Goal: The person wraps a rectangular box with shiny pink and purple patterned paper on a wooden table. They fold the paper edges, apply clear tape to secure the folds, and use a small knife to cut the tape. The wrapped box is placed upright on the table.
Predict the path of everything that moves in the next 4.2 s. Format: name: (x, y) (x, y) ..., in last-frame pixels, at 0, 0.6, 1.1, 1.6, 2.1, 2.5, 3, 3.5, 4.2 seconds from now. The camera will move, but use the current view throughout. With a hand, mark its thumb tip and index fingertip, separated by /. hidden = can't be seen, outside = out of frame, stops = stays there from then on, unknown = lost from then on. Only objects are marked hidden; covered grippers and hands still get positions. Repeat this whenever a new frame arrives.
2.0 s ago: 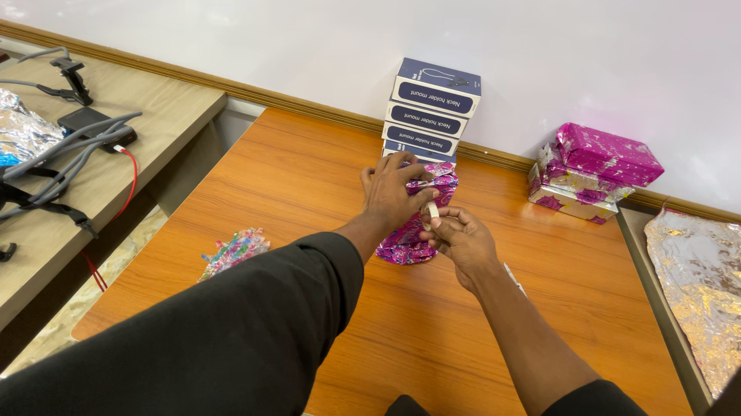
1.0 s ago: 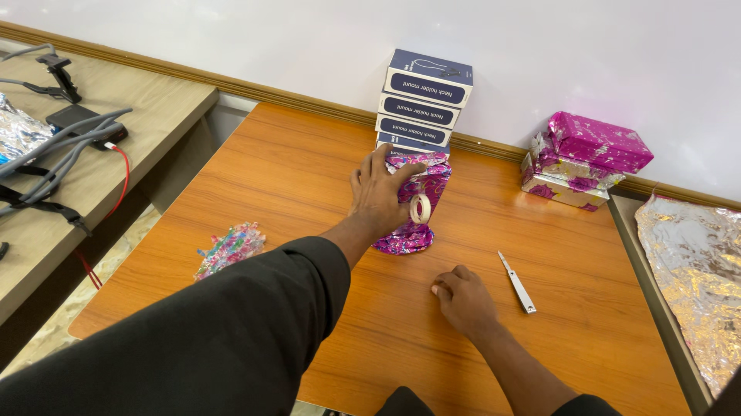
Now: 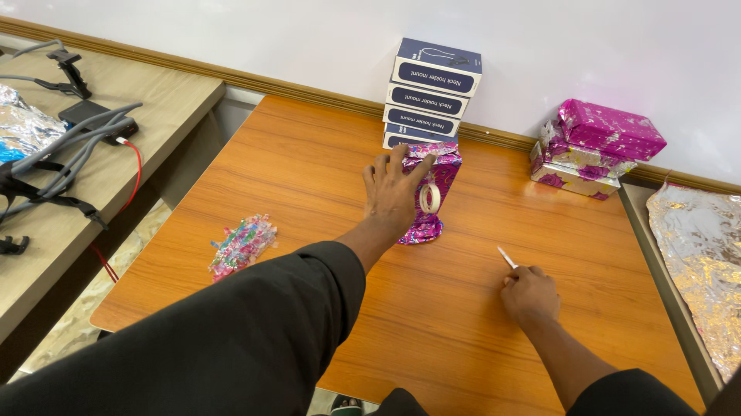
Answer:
small silver knife: (513, 266) (486, 272) (484, 209) (475, 200) (466, 190) (458, 200) (449, 210) (442, 219) (454, 257)
left hand: (402, 192)/(433, 159) (416, 194)/(429, 162) (417, 190)/(423, 162) (429, 184)/(424, 158) (425, 186)/(420, 152) (425, 183)/(421, 154) (426, 185)/(421, 154) (425, 184)/(418, 150) (427, 186)/(424, 153)
right hand: (506, 280)/(510, 274) (483, 264)/(474, 251) (463, 209)/(454, 194) (454, 189)/(440, 179) (450, 192)/(437, 182) (449, 189)/(433, 186) (437, 187)/(438, 189) (442, 221)/(435, 213) (429, 173)/(434, 164)

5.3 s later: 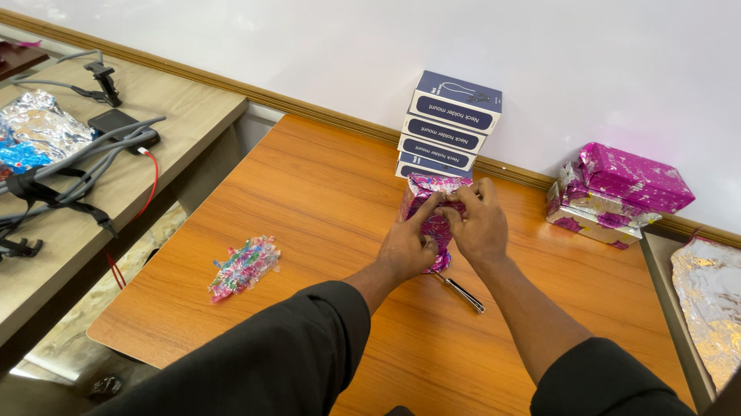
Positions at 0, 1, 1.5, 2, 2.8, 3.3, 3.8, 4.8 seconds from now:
small roll of clear tape: hidden hidden (437, 248) (436, 255) (432, 259) (429, 258) (450, 265) hidden
left hand: (428, 243)/(440, 189) (427, 246)/(448, 194) (438, 252)/(442, 188) (431, 248)/(437, 199) (421, 249)/(419, 248) (417, 252)/(415, 247) (409, 250)/(411, 242) (400, 216)/(400, 211)
right hand: (439, 209)/(452, 202) (447, 211)/(459, 202) (445, 270)/(451, 253) (432, 263)/(436, 252) (426, 273)/(431, 264) (421, 269)/(435, 274) (440, 276)/(452, 272) (481, 220)/(467, 223)

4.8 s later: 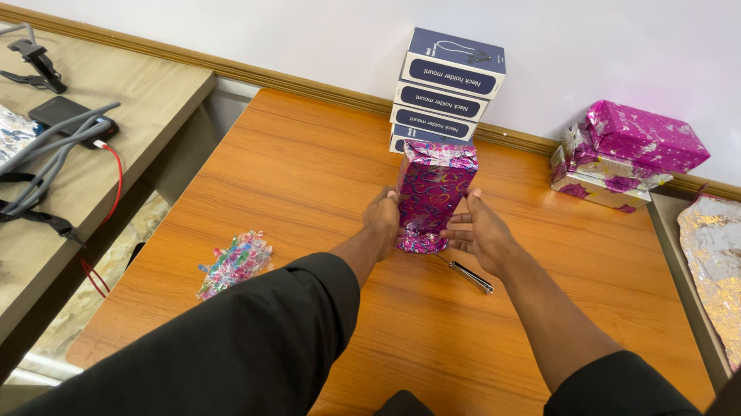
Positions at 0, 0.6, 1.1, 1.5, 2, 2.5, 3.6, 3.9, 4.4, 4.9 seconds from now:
box in shiny pink and purple patterned paper: (433, 195) (431, 194) (434, 172) (432, 185) (425, 193) (435, 187) (438, 181) (434, 180) (426, 194) (427, 197)
left hand: (391, 195)/(391, 189) (419, 172)/(413, 144) (430, 188)/(412, 135) (426, 202)/(414, 144) (429, 202)/(407, 144) (447, 192)/(427, 147) (434, 181)/(410, 131) (427, 174)/(415, 133) (425, 173)/(427, 150) (429, 163)/(438, 144)
right hand: (476, 195)/(461, 198) (450, 185)/(467, 156) (460, 168)/(466, 153) (458, 163)/(484, 149) (433, 190)/(448, 172) (419, 138)/(447, 153) (494, 121)/(488, 120) (469, 182)/(474, 152) (446, 177)/(438, 166) (450, 176)/(449, 158)

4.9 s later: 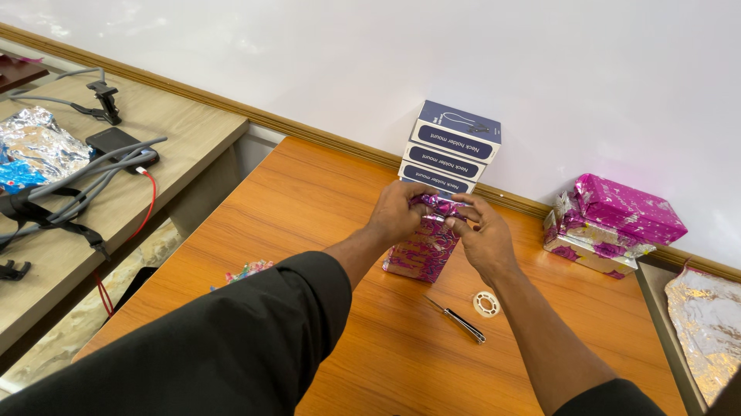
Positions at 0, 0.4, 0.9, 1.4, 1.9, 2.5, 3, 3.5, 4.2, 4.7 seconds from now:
left hand: (428, 209)/(437, 192) (440, 212)/(435, 196) (436, 208)/(436, 195) (423, 193)/(422, 190) (423, 206)/(418, 182) (424, 211)/(432, 197) (431, 212)/(436, 194) (423, 194)/(416, 191) (423, 191)/(422, 189) (434, 213)/(432, 203)
right hand: (448, 223)/(448, 206) (447, 210)/(441, 210) (452, 206)/(444, 203) (442, 221)/(438, 206) (448, 222)/(459, 199) (444, 213)/(441, 206) (441, 215)/(443, 201) (448, 211)/(446, 202) (441, 219)/(441, 210) (442, 218)/(449, 221)

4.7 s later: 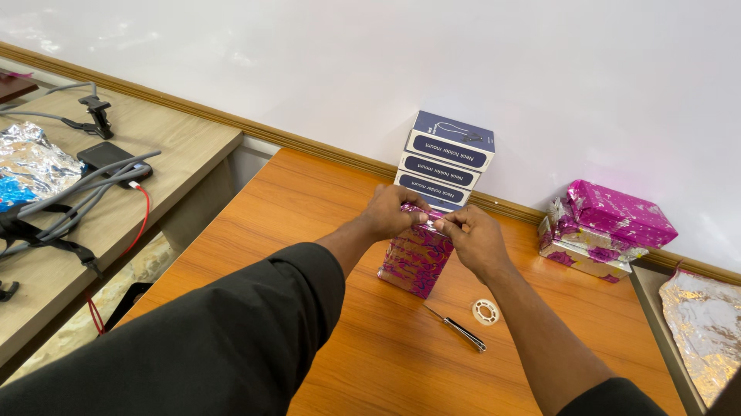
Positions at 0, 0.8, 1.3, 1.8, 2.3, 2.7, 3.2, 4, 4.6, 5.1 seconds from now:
box in shiny pink and purple patterned paper: (418, 254) (418, 255) (419, 254) (416, 253) (415, 253) (417, 252) (414, 253) (410, 248) (414, 241) (412, 238)
left hand: (428, 219)/(426, 210) (427, 215)/(421, 212) (422, 213)/(423, 213) (415, 199)/(420, 198) (403, 210)/(414, 197) (402, 213)/(414, 205) (425, 220)/(423, 213) (413, 210)/(402, 218) (413, 210)/(418, 194) (418, 211)/(416, 201)
right hand: (436, 224)/(443, 227) (442, 225)/(446, 229) (441, 226)/(445, 232) (436, 225)/(446, 233) (436, 227)/(443, 224) (435, 228)/(434, 216) (434, 222)/(432, 211) (412, 223)/(423, 211) (419, 229)/(423, 212) (426, 227)/(427, 214)

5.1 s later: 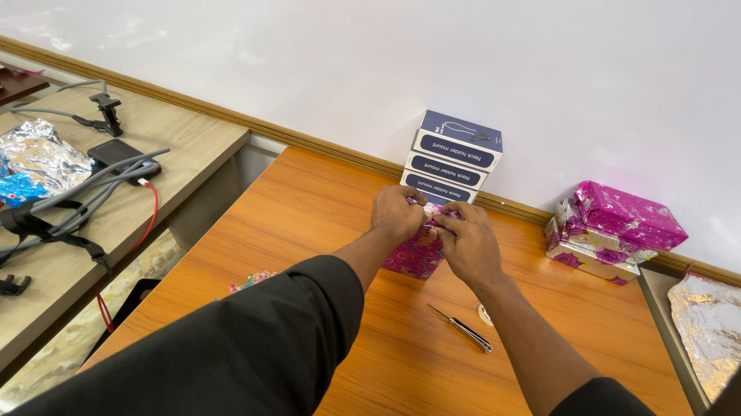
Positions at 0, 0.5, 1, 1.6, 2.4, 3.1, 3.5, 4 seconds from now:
box in shiny pink and purple patterned paper: (419, 242) (424, 242) (433, 245) (437, 237) (435, 241) (422, 243) stops
small roll of clear tape: (485, 314) hidden hidden (488, 304) (476, 266) (453, 231) (449, 223) (447, 219)
left hand: (425, 214)/(423, 204) (434, 226)/(430, 216) (429, 220)/(430, 218) (432, 226)/(431, 218) (433, 230)/(431, 221) (429, 209)/(435, 212) (425, 211)/(435, 198) (425, 227)/(429, 212)
right hand: (433, 230)/(434, 217) (437, 225)/(438, 220) (448, 243)/(464, 225) (483, 326)/(486, 315) (475, 274)/(475, 274) (457, 223)/(448, 231) (456, 209)/(447, 221) (460, 210)/(461, 204)

